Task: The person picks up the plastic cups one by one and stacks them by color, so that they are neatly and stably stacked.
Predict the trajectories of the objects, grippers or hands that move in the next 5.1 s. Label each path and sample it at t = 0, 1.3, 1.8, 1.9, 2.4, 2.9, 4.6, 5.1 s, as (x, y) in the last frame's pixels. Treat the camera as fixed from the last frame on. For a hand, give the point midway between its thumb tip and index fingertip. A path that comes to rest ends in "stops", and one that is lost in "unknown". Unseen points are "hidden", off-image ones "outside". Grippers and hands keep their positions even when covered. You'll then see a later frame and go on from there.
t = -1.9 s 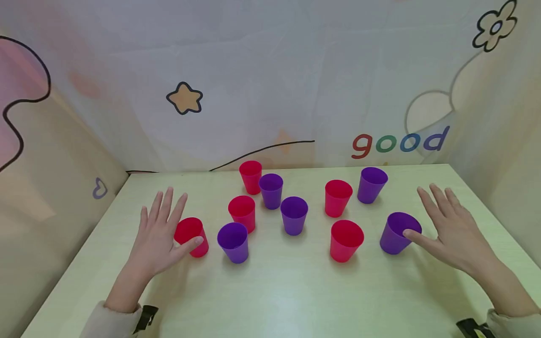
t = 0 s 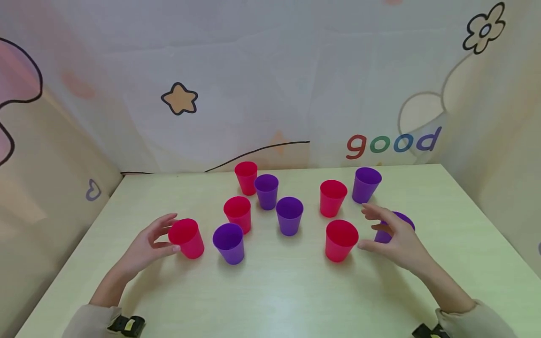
red plastic cup: (341, 240) (341, 240) (338, 239) (337, 239) (328, 235) (315, 230) (259, 212) (243, 210)
right hand: (355, 218) (340, 229) (338, 228) (337, 227) (328, 222) (316, 217) (262, 203) (248, 200)

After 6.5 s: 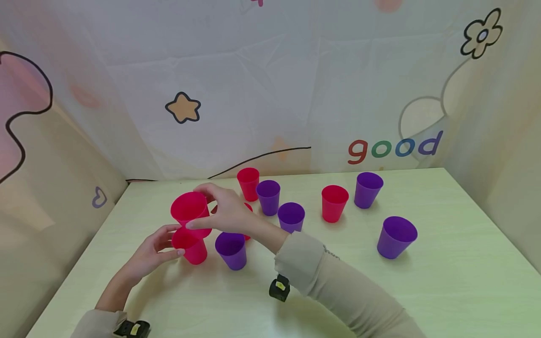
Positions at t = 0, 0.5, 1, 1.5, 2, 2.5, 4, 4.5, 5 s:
red plastic cup: (192, 214) (181, 217) (179, 222) (182, 231) (185, 235) stops
red plastic cup: (247, 208) (247, 208) (247, 208) (247, 208) (247, 208) (247, 208) (247, 208) (247, 208) (241, 220)
left hand: (194, 234) (194, 233) (195, 233) (194, 234) (194, 235) (193, 234) (180, 229) stops
right hand: (199, 205) (188, 208) (187, 212) (191, 221) (195, 226) (196, 229) (246, 206) stops

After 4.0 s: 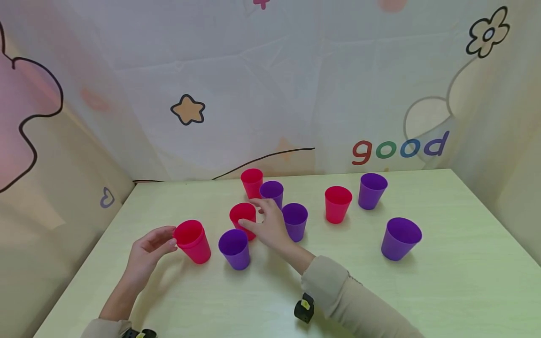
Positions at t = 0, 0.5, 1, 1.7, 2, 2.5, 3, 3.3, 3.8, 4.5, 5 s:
red plastic cup: (243, 220) (243, 220) (243, 219) (242, 218) (241, 214) (237, 209) (232, 206) (227, 204) (217, 204) (201, 206) (192, 209)
right hand: (249, 207) (250, 208) (249, 209) (249, 207) (248, 204) (244, 199) (239, 195) (233, 194) (223, 195) (208, 196) (199, 198)

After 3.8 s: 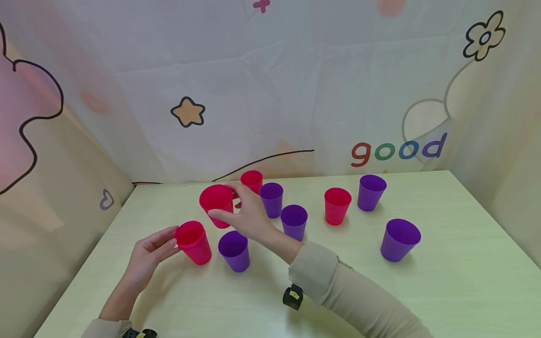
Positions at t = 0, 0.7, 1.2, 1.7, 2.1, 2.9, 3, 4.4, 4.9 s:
red plastic cup: (218, 206) (201, 208) (192, 210) (190, 213) (187, 213) (183, 217) (183, 219) (189, 233) (189, 232)
right hand: (223, 196) (208, 197) (199, 200) (198, 201) (195, 201) (191, 205) (192, 206) (198, 223) (201, 220)

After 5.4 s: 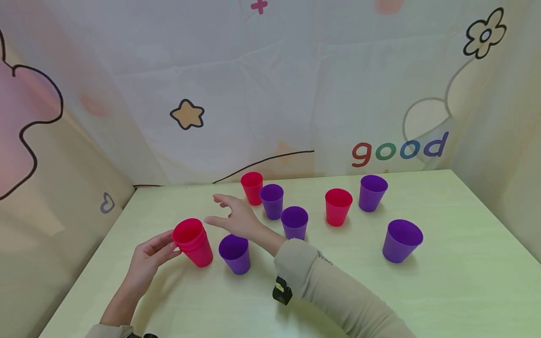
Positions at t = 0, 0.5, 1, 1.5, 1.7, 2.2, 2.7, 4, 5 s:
red plastic cup: (252, 188) (252, 188) (252, 188) (250, 184) (250, 185) (250, 179) (243, 176) (240, 192) (226, 203)
right hand: (217, 204) (236, 181) (246, 170) (250, 174) (252, 176) (253, 173) (246, 168) (240, 181) (227, 191)

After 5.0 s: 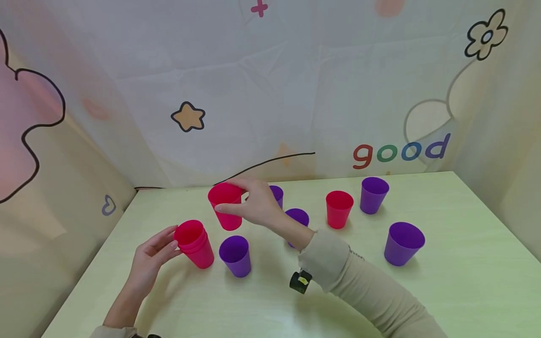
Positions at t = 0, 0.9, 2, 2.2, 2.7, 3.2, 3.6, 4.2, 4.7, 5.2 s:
red plastic cup: (226, 206) (199, 210) (184, 216) (184, 220) (187, 229) stops
right hand: (227, 193) (202, 198) (188, 204) (190, 207) (192, 217) (195, 222) (196, 223) (217, 220) (252, 213) (292, 207)

